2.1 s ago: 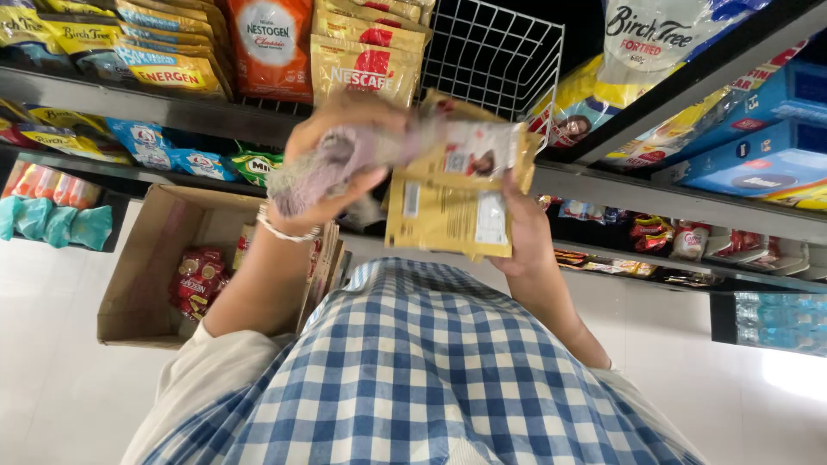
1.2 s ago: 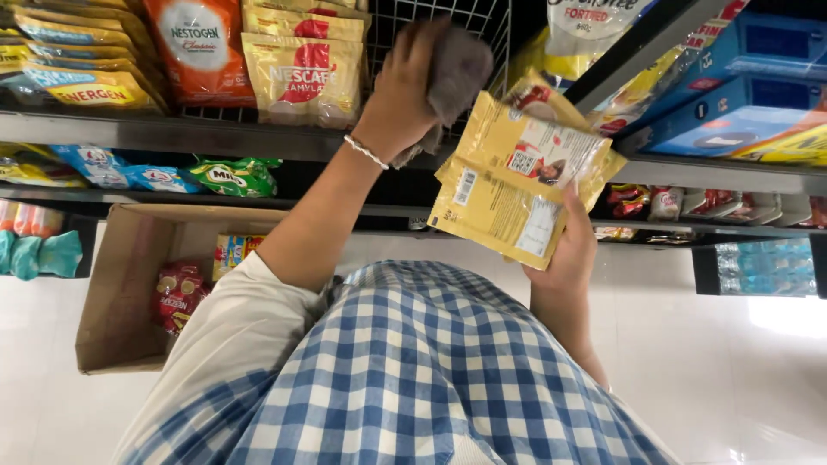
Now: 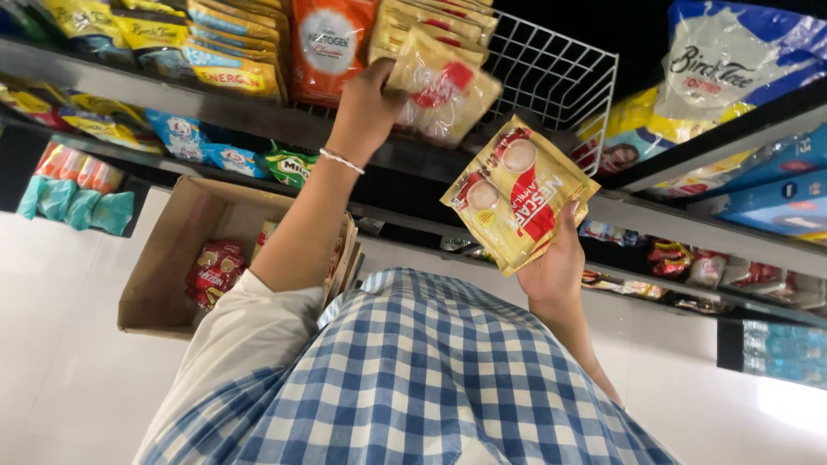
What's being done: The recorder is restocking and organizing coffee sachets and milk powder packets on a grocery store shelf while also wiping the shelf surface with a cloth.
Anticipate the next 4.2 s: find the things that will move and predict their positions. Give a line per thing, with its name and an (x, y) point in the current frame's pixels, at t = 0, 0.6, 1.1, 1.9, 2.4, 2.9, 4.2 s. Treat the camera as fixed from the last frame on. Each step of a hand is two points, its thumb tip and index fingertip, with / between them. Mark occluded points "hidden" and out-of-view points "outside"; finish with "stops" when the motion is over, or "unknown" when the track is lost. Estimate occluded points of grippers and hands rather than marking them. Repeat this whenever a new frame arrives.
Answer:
grey-purple cloth: hidden (557, 130) (557, 112) (556, 91) (574, 219) (492, 117) (604, 194)
yellow Nescafe sachet: (517, 196) (570, 226) (572, 229) (529, 202) (531, 137) (532, 195) (546, 252)
yellow Nescafe sachet: hidden hidden hidden hidden (581, 127) (601, 167) hidden
left hand: (408, 94)/(396, 61) (550, 151)/(546, 99) (504, 85)/(518, 81) (517, 126)/(524, 128) (567, 287)/(620, 235) (503, 188)/(509, 115) (597, 249)/(632, 189)
right hand: (574, 202)/(542, 172) (639, 243)/(610, 214) (645, 244)/(611, 216) (570, 229)/(547, 190) (516, 245)/(560, 205) (596, 222)/(568, 175) (593, 230)/(569, 208)

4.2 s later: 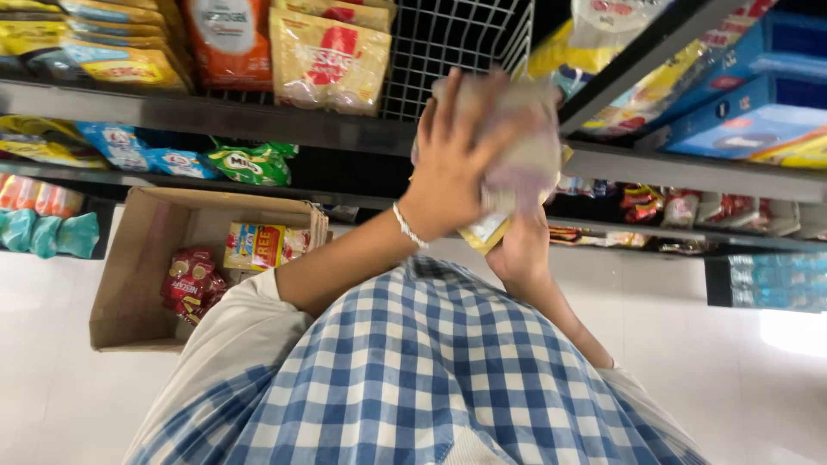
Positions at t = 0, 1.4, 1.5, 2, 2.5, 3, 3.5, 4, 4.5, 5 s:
grey-purple cloth: (507, 142) (476, 94) (476, 94) (476, 94) (490, 92) (514, 72) (575, 124) (412, 141) (376, 209) (392, 155)
yellow Nescafe sachet: (491, 213) (394, 111) (389, 75) (343, 72) (284, 49) stops
yellow Nescafe sachet: hidden (450, 156) (452, 152) (439, 177) (507, 204) (597, 168) (533, 191) (473, 122) (421, 143) (449, 160)
left hand: (528, 202)/(543, 132) (368, 139)/(377, 121) (355, 94)/(351, 71) (311, 84)/(254, 14) (502, 117)/(494, 73) (452, 90)/(454, 60) (573, 160)/(533, 63) (436, 154)/(394, 106) (395, 244)/(380, 183) (437, 222)/(428, 131)
right hand: (526, 183)/(502, 164) (489, 160)/(470, 131) (493, 164)/(476, 133) (479, 170)/(461, 151) (564, 192)/(535, 175) (669, 166)/(618, 141) (574, 152)/(518, 131) (554, 122)/(489, 124) (469, 117)/(421, 118) (424, 190)/(415, 158)

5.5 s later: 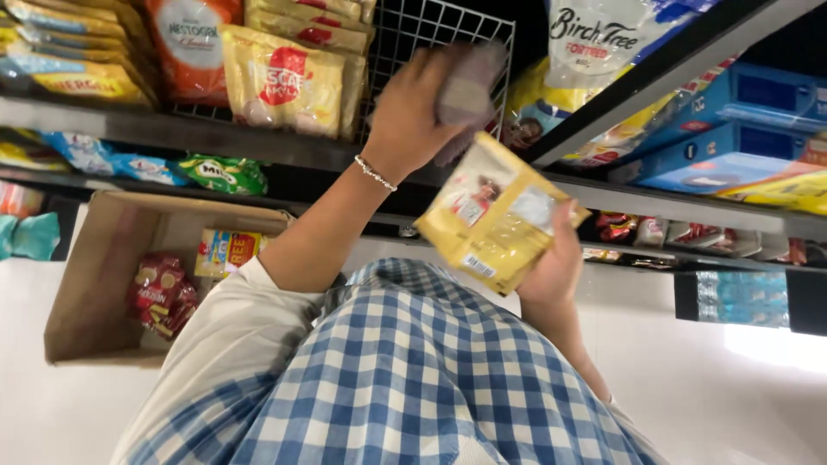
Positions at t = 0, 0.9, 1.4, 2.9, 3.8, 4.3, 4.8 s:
grey-purple cloth: (465, 90) (421, 93) stops
yellow Nescafe sachet: (498, 213) (340, 63) (329, 67) (332, 85) (334, 86) (335, 83) (313, 80)
left hand: (474, 110)/(456, 45) (313, 84)/(301, 50) (304, 77)/(267, 26) (320, 110)/(284, 4) (315, 109)/(290, 8) (316, 106)/(292, 6) (375, 147)/(377, 99)
right hand: (571, 203)/(523, 181) (358, 124)/(405, 64) (354, 111)/(364, 78) (377, 69)/(397, 32) (385, 55)/(389, 45) (388, 56)/(388, 46) (471, 140)/(516, 103)

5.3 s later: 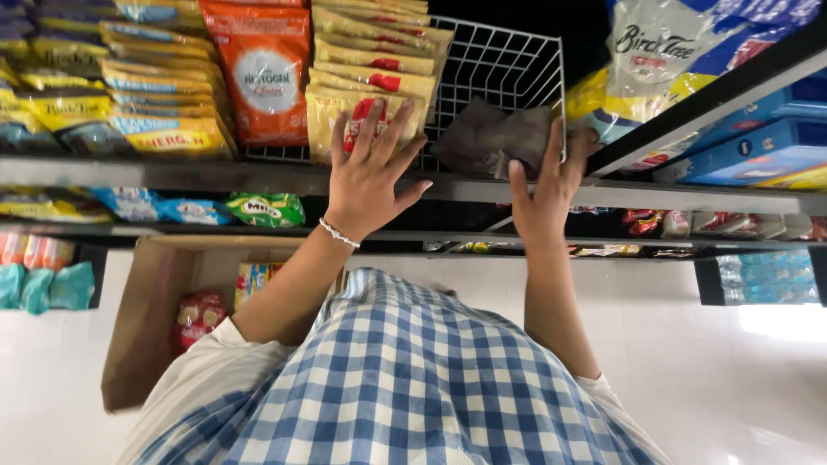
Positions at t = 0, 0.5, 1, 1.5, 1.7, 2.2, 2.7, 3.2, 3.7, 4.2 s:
grey-purple cloth: (491, 139) (427, 146) (252, 334) outside outside outside outside outside outside outside
yellow Nescafe sachet: (364, 127) (295, 119) stops
left hand: (426, 183)/(421, 139) (386, 257)/(389, 235) (259, 363)/(278, 315) outside outside outside outside outside outside outside
right hand: (513, 164)/(560, 124) (429, 185)/(446, 143) (325, 278)/(331, 280) outside outside/(133, 445) outside outside outside outside outside

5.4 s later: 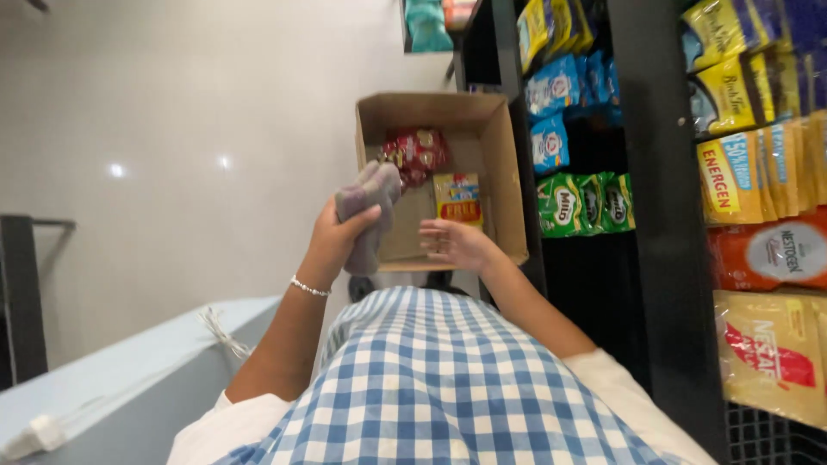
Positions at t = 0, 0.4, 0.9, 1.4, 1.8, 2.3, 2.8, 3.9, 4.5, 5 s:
grey-purple cloth: (368, 213) (384, 281) (384, 291) (380, 289) (290, 247) (436, 284) (383, 343) outside outside outside
red Nescafe Original sachet: (416, 150) (416, 150) (421, 182) (427, 192) (346, 212) hidden hidden hidden hidden outside
red Nescafe Original sachet: hidden hidden hidden hidden hidden hidden (533, 267) (722, 423) outside outside
left hand: (376, 214)/(370, 195) (382, 278)/(378, 270) (384, 298)/(377, 290) (381, 299)/(375, 292) (319, 268)/(275, 237) (472, 274)/(445, 192) (428, 301)/(427, 259) outside outside outside
right hand: (433, 238)/(423, 227) (442, 275)/(442, 275) (435, 211)/(457, 203) (445, 219)/(454, 205) (403, 230)/(389, 217) (453, 248)/(439, 214) (535, 321)/(527, 281) outside/(650, 414) outside outside

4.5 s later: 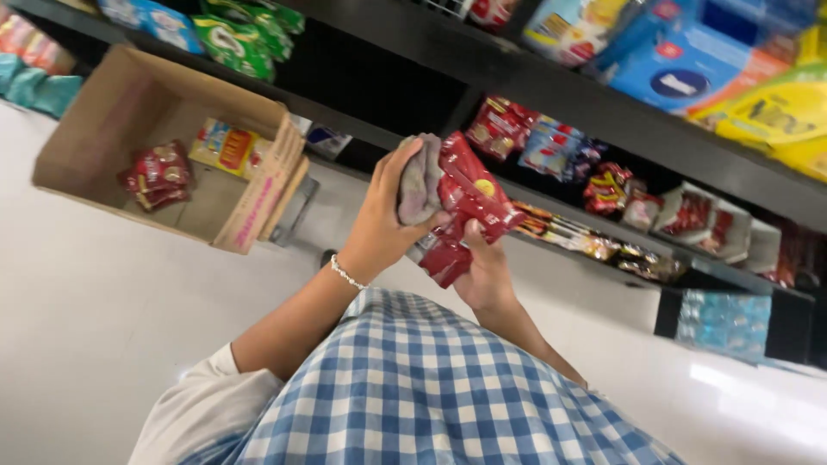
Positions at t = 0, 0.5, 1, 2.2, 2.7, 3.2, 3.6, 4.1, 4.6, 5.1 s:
grey-purple cloth: (419, 181) (560, 208) (394, 122) outside outside outside outside outside (402, 167) (398, 106)
red Nescafe Original sachet: (455, 226) (560, 257) (478, 213) (330, 111) outside outside outside outside hidden hidden
red Nescafe Original sachet: (481, 187) (609, 241) (544, 190) (422, 117) (407, 126) (399, 133) (377, 143) (392, 142) (452, 148) (425, 233)
left hand: (447, 217)/(415, 142) (561, 205)/(549, 179) (418, 137)/(397, 99) (301, 127)/(328, 132) outside outside outside (124, 6)/outside (416, 264)/(449, 223) (428, 150)/(425, 103)
right hand: (475, 219)/(459, 187) (587, 260)/(579, 230) (531, 214)/(523, 188) (420, 130)/(397, 124) (433, 138)/(427, 111) (441, 146)/(427, 120) (436, 131)/(407, 113) (462, 143)/(423, 114) (482, 203)/(438, 159) (489, 262)/(453, 217)

